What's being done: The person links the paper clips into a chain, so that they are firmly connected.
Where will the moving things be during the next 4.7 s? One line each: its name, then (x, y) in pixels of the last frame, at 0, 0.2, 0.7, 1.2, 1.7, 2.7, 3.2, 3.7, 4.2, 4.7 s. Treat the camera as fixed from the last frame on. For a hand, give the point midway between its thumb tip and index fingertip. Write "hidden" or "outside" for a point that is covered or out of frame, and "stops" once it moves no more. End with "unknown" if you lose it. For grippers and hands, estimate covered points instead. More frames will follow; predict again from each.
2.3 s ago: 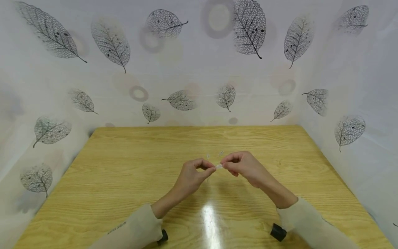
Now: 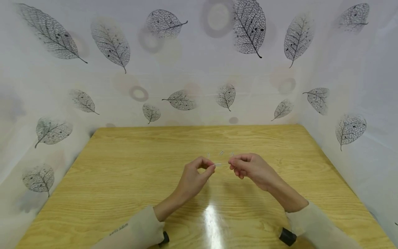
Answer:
right hand: (230, 163) (240, 161) (272, 154) (277, 155) (261, 156) (249, 157) stops

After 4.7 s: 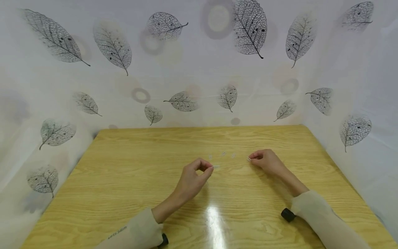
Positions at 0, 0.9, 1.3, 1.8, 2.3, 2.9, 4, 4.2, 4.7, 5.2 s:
white paper clip chain: (216, 167) (219, 167) (218, 166) (216, 163) (216, 160) (218, 164) (217, 164) (217, 164) (211, 161) (207, 162)
white paper clip: (250, 159) (226, 164) (221, 164) (222, 161) (222, 157) (220, 156) (220, 157) (220, 157) hidden hidden
left hand: (213, 170) (216, 169) (216, 169) (213, 167) (214, 162) (217, 156) (218, 161) (217, 161) (212, 159) (207, 161)
right hand: (250, 160) (229, 163) (223, 163) (224, 161) (225, 157) (223, 156) (222, 158) (222, 156) (229, 151) (238, 152)

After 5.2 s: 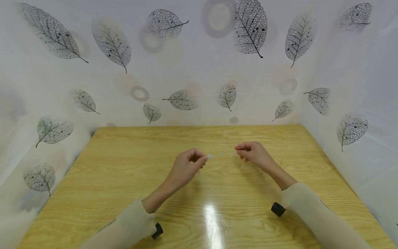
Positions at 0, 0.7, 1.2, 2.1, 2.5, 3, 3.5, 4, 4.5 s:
white paper clip chain: (207, 160) (207, 162) (208, 163) (208, 166) (207, 169) (207, 170) (206, 170) (214, 168) (216, 168)
white paper clip: (233, 154) (233, 154) (232, 154) (223, 157) (218, 160) (217, 161) (221, 160) stops
left hand: (207, 160) (207, 162) (208, 162) (211, 164) (211, 164) (212, 165) (211, 165) (215, 168) (219, 164)
right hand: (237, 151) (232, 153) (233, 155) (225, 158) (220, 160) (219, 161) (223, 160) stops

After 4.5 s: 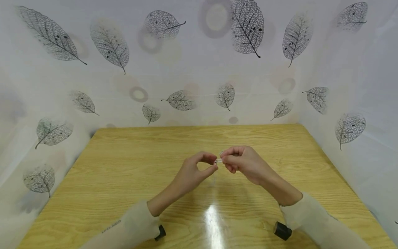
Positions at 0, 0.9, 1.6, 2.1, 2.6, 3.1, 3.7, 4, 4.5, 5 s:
white paper clip chain: (215, 168) (214, 172) (213, 170) (207, 170) (204, 171) (204, 171) (204, 173) stops
left hand: (217, 164) (217, 163) (214, 159) (210, 158) (208, 160) (209, 161) (209, 161) (209, 163) stops
right hand: (222, 160) (220, 160) (221, 154) (228, 150) (222, 150) (220, 151) (221, 153) (222, 153) (225, 156) (226, 159)

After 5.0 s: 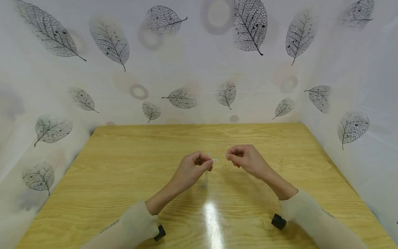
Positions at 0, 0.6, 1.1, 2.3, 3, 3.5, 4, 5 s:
white paper clip chain: (207, 174) (207, 175) (210, 176) (207, 176) (214, 177) (213, 176) (209, 175) (199, 172)
white paper clip: (226, 156) (221, 160) (219, 161) (220, 158) (220, 161) (219, 161) (214, 160) hidden
left hand: (212, 164) (213, 164) (216, 166) (213, 163) (217, 163) (215, 164) (210, 162) (199, 159)
right hand: (227, 158) (224, 161) (221, 162) (224, 159) (220, 162) (221, 160) (222, 154) (212, 152)

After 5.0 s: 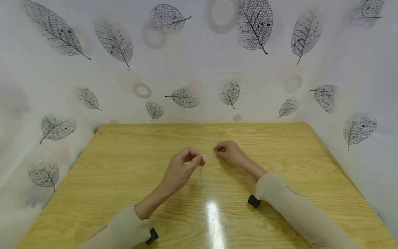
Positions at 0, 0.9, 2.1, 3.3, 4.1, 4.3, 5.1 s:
left hand: (202, 159) (198, 158) (206, 164) (205, 161) (209, 162) stops
right hand: (215, 152) (213, 155) (217, 158) (217, 158) (213, 160) stops

